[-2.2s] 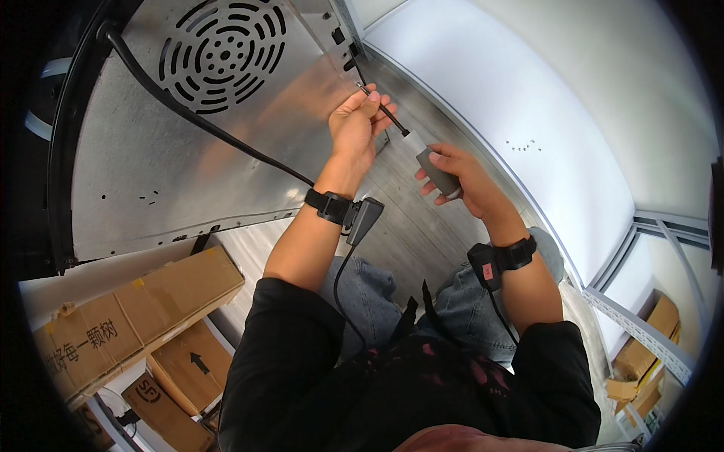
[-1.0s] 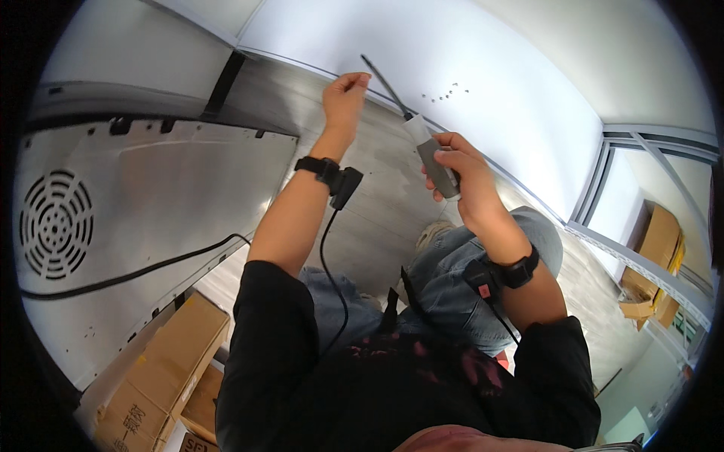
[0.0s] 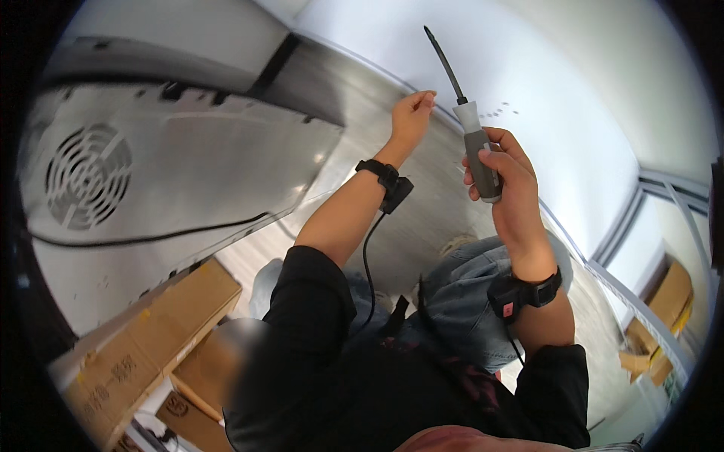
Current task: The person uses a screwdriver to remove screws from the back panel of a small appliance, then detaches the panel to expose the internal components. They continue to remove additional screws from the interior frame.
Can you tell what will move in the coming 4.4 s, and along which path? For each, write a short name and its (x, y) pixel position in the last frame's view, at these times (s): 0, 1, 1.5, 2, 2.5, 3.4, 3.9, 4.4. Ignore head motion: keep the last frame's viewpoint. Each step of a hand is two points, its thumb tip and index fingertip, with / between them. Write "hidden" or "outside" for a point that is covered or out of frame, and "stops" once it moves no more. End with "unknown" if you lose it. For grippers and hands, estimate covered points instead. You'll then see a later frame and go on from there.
gray-handled screwdriver: (473, 130) (363, 154) (364, 153) (367, 153) (370, 149) (374, 150) (375, 150) (395, 156)
small metal screw: hidden hidden (306, 112) (306, 112) (306, 112) (307, 111) (308, 113) (331, 108)
left hand: (427, 96)/(432, 95) (309, 116)/(317, 109) (310, 115)/(317, 109) (315, 113)/(319, 112) (321, 114)/(321, 111) (321, 113)/(322, 111) (313, 116)/(319, 111) (330, 107)/(340, 104)
right hand: (487, 150)/(474, 135) (378, 158)/(374, 155) (383, 155)/(374, 157) (373, 167)/(378, 154) (379, 174)/(380, 151) (381, 180)/(384, 148) (383, 182)/(393, 151) (401, 188)/(413, 161)

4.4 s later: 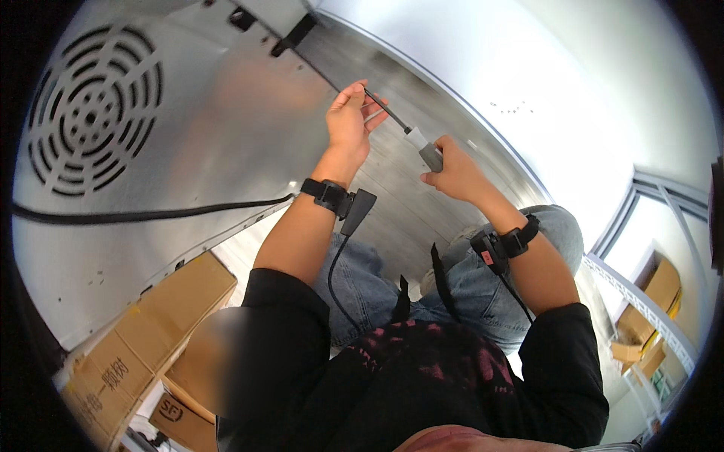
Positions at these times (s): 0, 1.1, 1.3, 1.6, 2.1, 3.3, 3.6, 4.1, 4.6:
gray-handled screwdriver: (421, 144) (532, 157) (534, 152) (481, 145) (330, 240) (286, 279) (281, 280) (282, 277) (286, 274)
left hand: (361, 87)/(370, 86) (472, 95)/(475, 92) (473, 98)/(477, 91) (454, 103)/(453, 102) (319, 227)/(322, 212) (219, 239)/(228, 224) stops
right hand: (427, 175)/(438, 149) (541, 185)/(550, 170) (540, 182)/(551, 166) (494, 176)/(497, 150) (359, 263)/(342, 237) (302, 304)/(300, 277) (298, 303)/(296, 279) (300, 297)/(295, 277) (303, 297)/(298, 271)

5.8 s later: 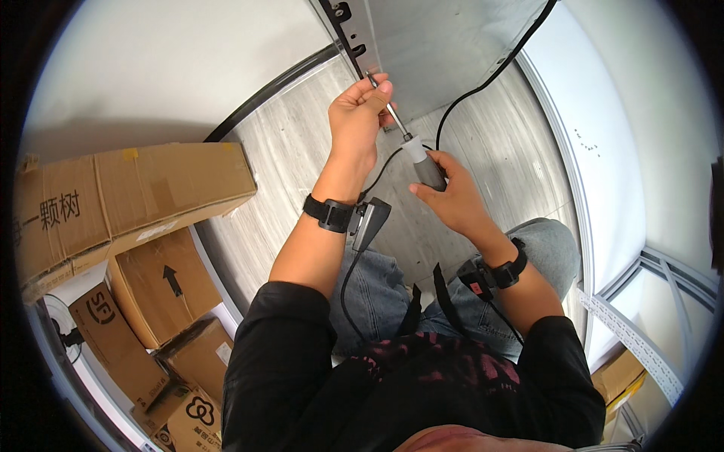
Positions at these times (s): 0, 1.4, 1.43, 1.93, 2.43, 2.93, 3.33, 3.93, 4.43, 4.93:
gray-handled screwdriver: (417, 155) (424, 159) (427, 159) (510, 154) (588, 186) (577, 208) (572, 208) (537, 162) (451, 147) (415, 165)
left hand: (385, 83)/(389, 78) (381, 83)/(387, 77) (380, 83)/(387, 76) (397, 76)/(414, 79) (562, 123)/(561, 131) (565, 130)/(564, 133) (567, 142)/(569, 137) (511, 125)/(516, 121) (390, 123)/(402, 123) (379, 113)/(394, 111)
right hand: (416, 184)/(423, 156) (419, 195)/(429, 167) (420, 195)/(430, 167) (519, 199)/(517, 176) (589, 207)/(591, 191) (573, 221)/(579, 212) (568, 222)/(574, 213) (542, 180)/(543, 165) (466, 166)/(462, 152) (425, 181)/(418, 172)

